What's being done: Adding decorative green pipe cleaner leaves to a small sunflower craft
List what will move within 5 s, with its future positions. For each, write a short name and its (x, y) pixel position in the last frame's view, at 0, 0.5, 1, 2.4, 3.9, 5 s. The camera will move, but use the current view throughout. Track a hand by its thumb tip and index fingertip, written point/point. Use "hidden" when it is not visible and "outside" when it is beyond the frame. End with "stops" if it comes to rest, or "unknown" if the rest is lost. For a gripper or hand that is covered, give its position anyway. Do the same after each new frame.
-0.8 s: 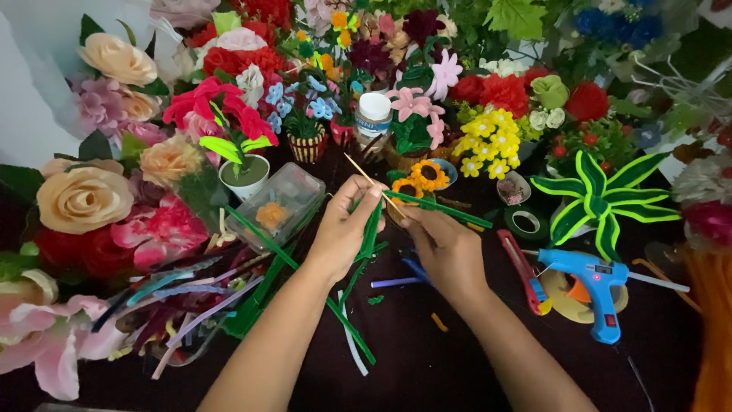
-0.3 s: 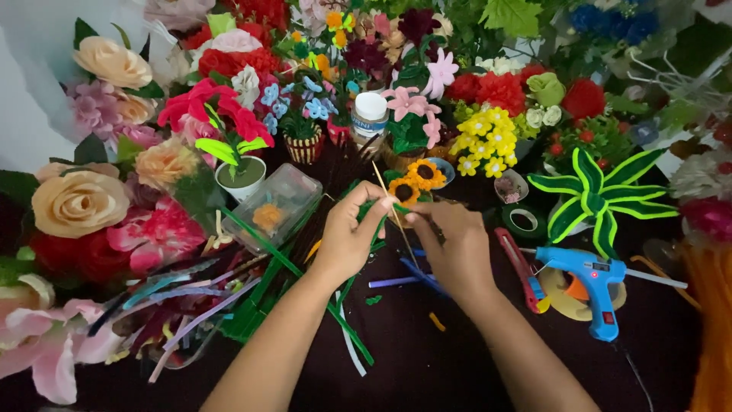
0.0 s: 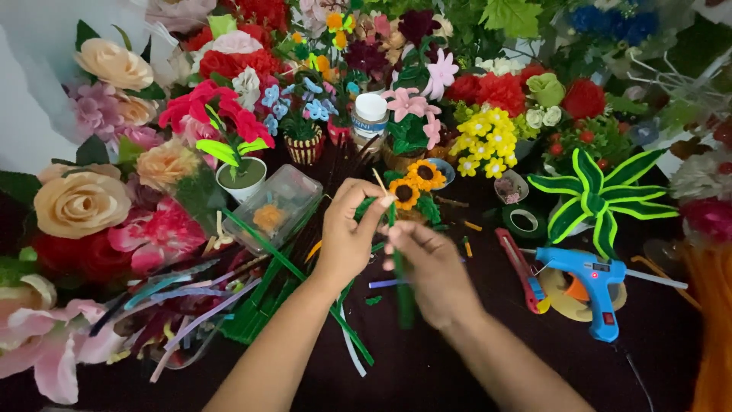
wooden skewer: (395, 212) (409, 215) (421, 234) (400, 214) (410, 223) (395, 212)
left hand: (386, 194)/(390, 201) (392, 202)/(398, 212) (398, 204)/(406, 207) (380, 195)/(386, 195) (379, 197)/(388, 199) (373, 195)/(382, 203)
right hand: (393, 233)/(387, 232) (397, 239)/(397, 214) (394, 233)/(390, 226) (387, 235)/(380, 231) (390, 228)/(385, 221) (387, 235)/(376, 240)

